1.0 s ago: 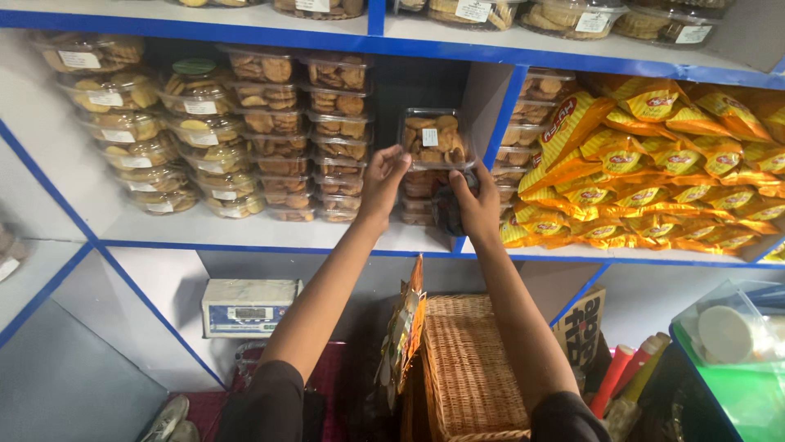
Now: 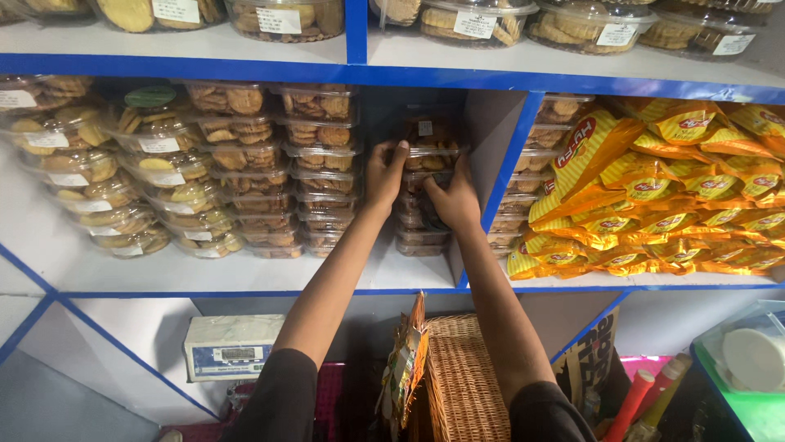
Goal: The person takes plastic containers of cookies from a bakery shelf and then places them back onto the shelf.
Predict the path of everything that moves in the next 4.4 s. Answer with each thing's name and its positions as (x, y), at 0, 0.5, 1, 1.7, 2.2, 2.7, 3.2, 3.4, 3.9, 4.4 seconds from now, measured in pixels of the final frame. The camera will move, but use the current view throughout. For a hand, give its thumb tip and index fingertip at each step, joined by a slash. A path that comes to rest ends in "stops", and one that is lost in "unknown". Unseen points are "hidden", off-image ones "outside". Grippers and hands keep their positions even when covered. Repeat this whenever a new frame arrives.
dark bunched cloth: (433, 205) (435, 211) (437, 215) (427, 276) (421, 278) (435, 236) (432, 231) (434, 233) (431, 280) outside
left hand: (406, 144)/(399, 142) (399, 136)/(400, 149) (417, 140)/(419, 148) (388, 194)/(398, 202) (383, 194)/(395, 200) (395, 162)/(397, 151) (412, 159)/(408, 149) (406, 162)/(395, 152) (390, 244)/(393, 231) (379, 430)/outside
right hand: (425, 177)/(454, 153) (430, 181)/(464, 157) (431, 185)/(466, 158) (427, 245)/(456, 224) (424, 247)/(451, 232) (434, 200)/(469, 176) (431, 197)/(472, 172) (432, 198)/(472, 173) (428, 256)/(433, 238) (392, 423)/(389, 421)

